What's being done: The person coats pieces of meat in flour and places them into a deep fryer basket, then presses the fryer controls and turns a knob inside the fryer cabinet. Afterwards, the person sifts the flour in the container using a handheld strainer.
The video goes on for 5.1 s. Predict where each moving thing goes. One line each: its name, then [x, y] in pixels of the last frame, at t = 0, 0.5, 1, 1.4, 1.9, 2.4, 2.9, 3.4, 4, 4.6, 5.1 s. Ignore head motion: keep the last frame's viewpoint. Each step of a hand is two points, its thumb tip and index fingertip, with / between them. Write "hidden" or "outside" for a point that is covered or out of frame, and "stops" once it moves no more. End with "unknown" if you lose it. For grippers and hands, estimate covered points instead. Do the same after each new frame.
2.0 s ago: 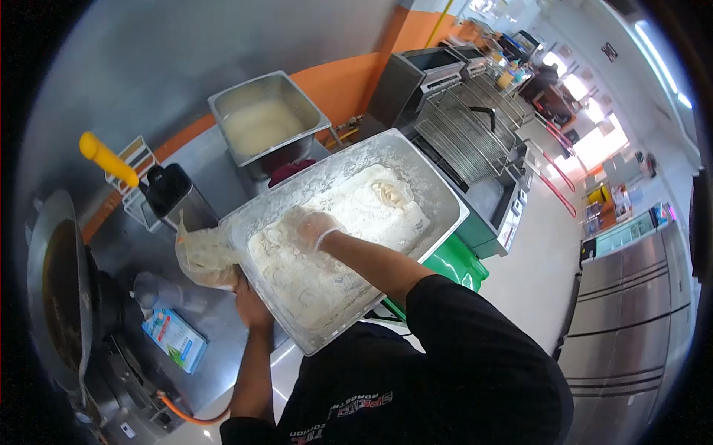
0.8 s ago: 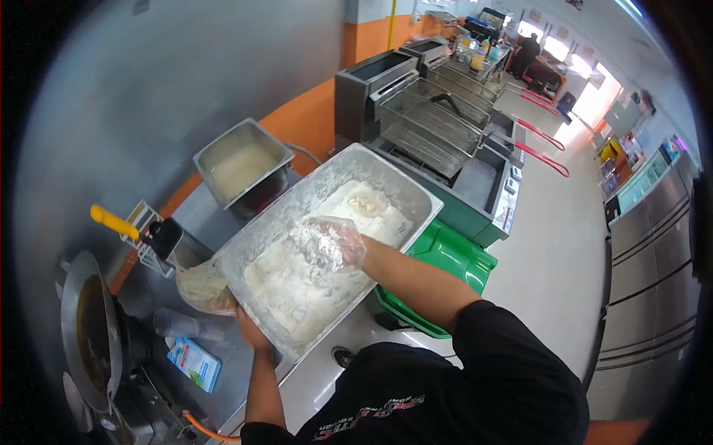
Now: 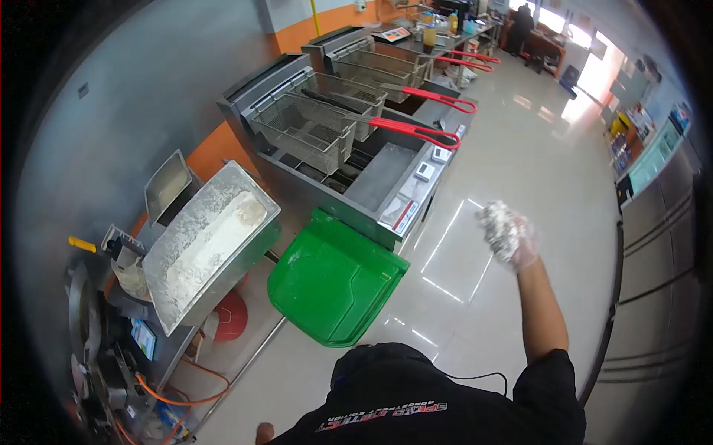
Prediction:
flour-coated meat piece: [498, 228] [537, 91] [439, 20] [416, 38] [407, 66] hidden hidden hidden hidden hidden hidden
flour-coated meat piece: hidden hidden hidden hidden hidden hidden hidden [196, 274] [175, 262] [169, 279] [170, 277]
left hand: [272, 424]/[268, 420] [342, 386]/[339, 385] [426, 339]/[422, 343] [456, 312]/[452, 317] [470, 320]/[466, 325] [444, 392]/[441, 394] outside/[387, 444] outside outside outside outside
right hand: [507, 207]/[492, 203] [539, 79]/[530, 69] [432, 20]/[434, 18] [406, 34]/[410, 36] [405, 25]/[401, 23] outside [202, 238]/[198, 231] [205, 284]/[188, 276] [173, 266]/[172, 262] [174, 286]/[168, 276] [172, 283]/[163, 278]

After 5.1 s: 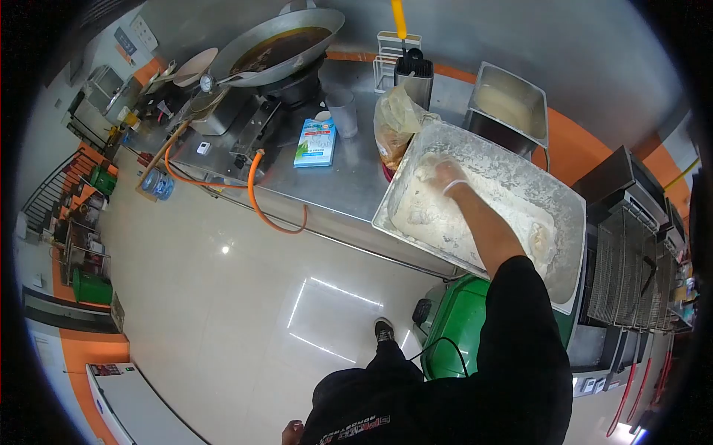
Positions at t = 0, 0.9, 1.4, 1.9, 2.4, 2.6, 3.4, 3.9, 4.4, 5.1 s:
flour-coated meat piece: [432, 169] [438, 170] [457, 169] [467, 191] [441, 188] [422, 211] [480, 200] [487, 197] [468, 200] [452, 215]
right hand: [427, 176]/[424, 157] [436, 180]/[438, 164] [446, 166]/[455, 160] [462, 195]/[463, 179] [438, 192]/[434, 181] [412, 218]/[419, 201] [477, 197]/[480, 185] [487, 202]/[486, 190] [462, 218]/[462, 190] [436, 231]/[453, 200]

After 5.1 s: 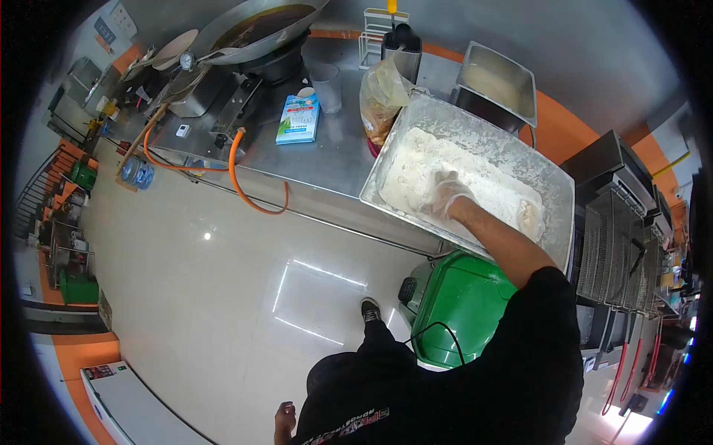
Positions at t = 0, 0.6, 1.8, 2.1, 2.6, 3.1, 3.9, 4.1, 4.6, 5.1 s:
flour-coated meat piece: [441, 189] [436, 196] [481, 196] [468, 206] [467, 177] [453, 184] [505, 170] [511, 169] [626, 290] hidden
left hand: [292, 404]/[290, 401] [295, 405]/[293, 401] [294, 404]/[292, 400] [295, 401]/[293, 397] [293, 403]/[292, 400] [295, 406]/[294, 402] [292, 402]/[292, 399] [289, 398]/[288, 394] [303, 416]/[303, 412] [377, 421]/[374, 417]
right hand: [425, 205]/[441, 175] [418, 203]/[441, 179] [476, 204]/[475, 195] [456, 221]/[463, 201] [453, 181]/[461, 172] [447, 188]/[451, 178] [501, 173]/[495, 168] [504, 174]/[498, 165] [648, 272]/[642, 284] unknown

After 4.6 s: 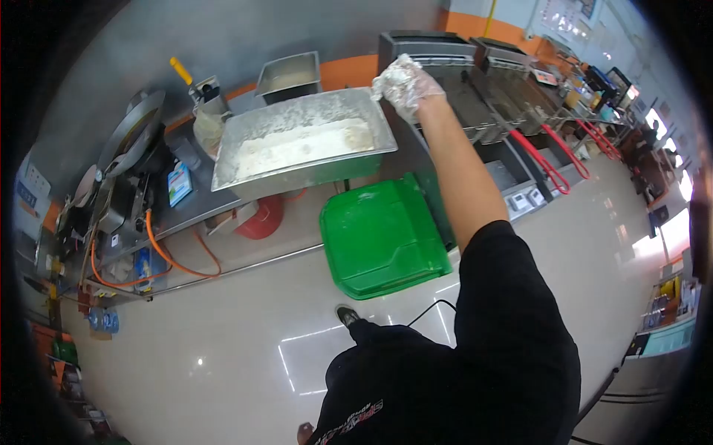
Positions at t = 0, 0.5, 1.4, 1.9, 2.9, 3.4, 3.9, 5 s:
flour-coated meat piece: [396, 82] [589, 75] [560, 95] hidden hidden hidden hidden hidden
flour-coated meat piece: hidden hidden hidden hidden [300, 143] [263, 153] [263, 134] [250, 149]
left hand: [308, 418]/[307, 416] [372, 384]/[369, 382] [453, 351]/[449, 352] [426, 382]/[422, 382] [299, 419]/[300, 418] [252, 394]/[254, 393] [260, 398]/[261, 398] [267, 398]/[268, 398]
right hand: [396, 56]/[399, 65] [597, 61]/[594, 62] [564, 76]/[559, 78] outside [295, 144]/[297, 141] [263, 157]/[261, 155] [256, 138]/[260, 136] [249, 158]/[250, 149]

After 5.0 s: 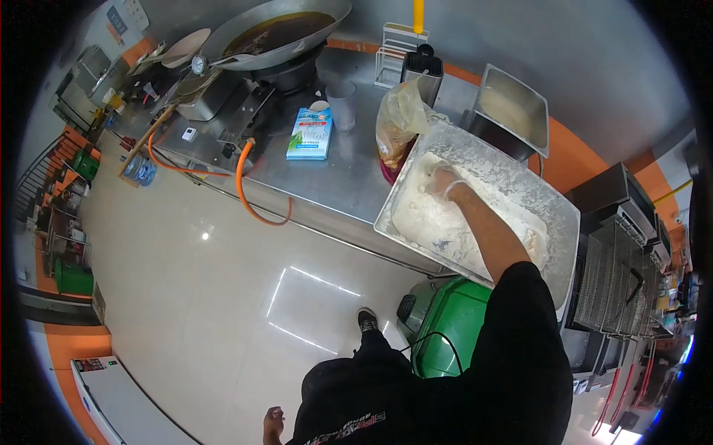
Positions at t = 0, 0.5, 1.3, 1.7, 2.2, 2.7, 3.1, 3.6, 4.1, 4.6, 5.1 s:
flour-coated meat piece: [435, 176] [420, 193] [470, 229] [477, 226] [431, 201] [449, 187] [508, 197] [576, 256] [624, 292] hidden [669, 322]
left hand: [279, 407]/[280, 405] [280, 409]/[280, 406] [280, 402]/[280, 398] [275, 394]/[275, 391] [274, 391]/[273, 388] [280, 399]/[278, 395] [273, 396]/[274, 393] [265, 405]/[266, 401] [294, 430]/[294, 428] [397, 441]/[396, 438] outside
right hand: [427, 187]/[434, 173] [423, 197]/[425, 193] [465, 237]/[463, 225] [476, 232]/[470, 223] [427, 211]/[422, 200] [450, 192]/[447, 182] [504, 195]/[505, 192] [582, 244]/[577, 241] [645, 279]/[640, 284] unknown

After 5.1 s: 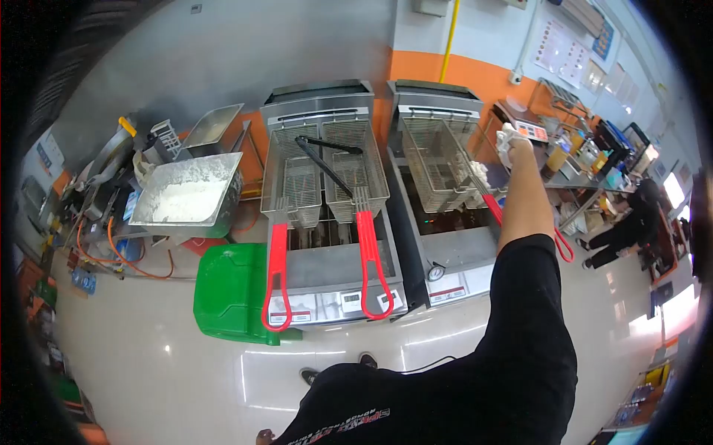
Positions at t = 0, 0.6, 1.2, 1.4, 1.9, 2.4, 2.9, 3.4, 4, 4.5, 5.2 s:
left hand: [272, 423]/[272, 422] [294, 412]/[293, 410] [372, 336]/[371, 318] [367, 330]/[361, 306] [392, 331]/[393, 307] [397, 333]/[395, 308] [409, 326]/[399, 306] [411, 322]/[400, 304] [416, 320]/[404, 302] stops
right hand: [504, 118]/[502, 123] [513, 127]/[507, 130] [603, 159]/[604, 144] [627, 247]/[625, 231] [572, 322]/[576, 323] [568, 319]/[571, 323] [574, 325]/[573, 324] [578, 320]/[577, 316] [573, 299]/[574, 295] stops

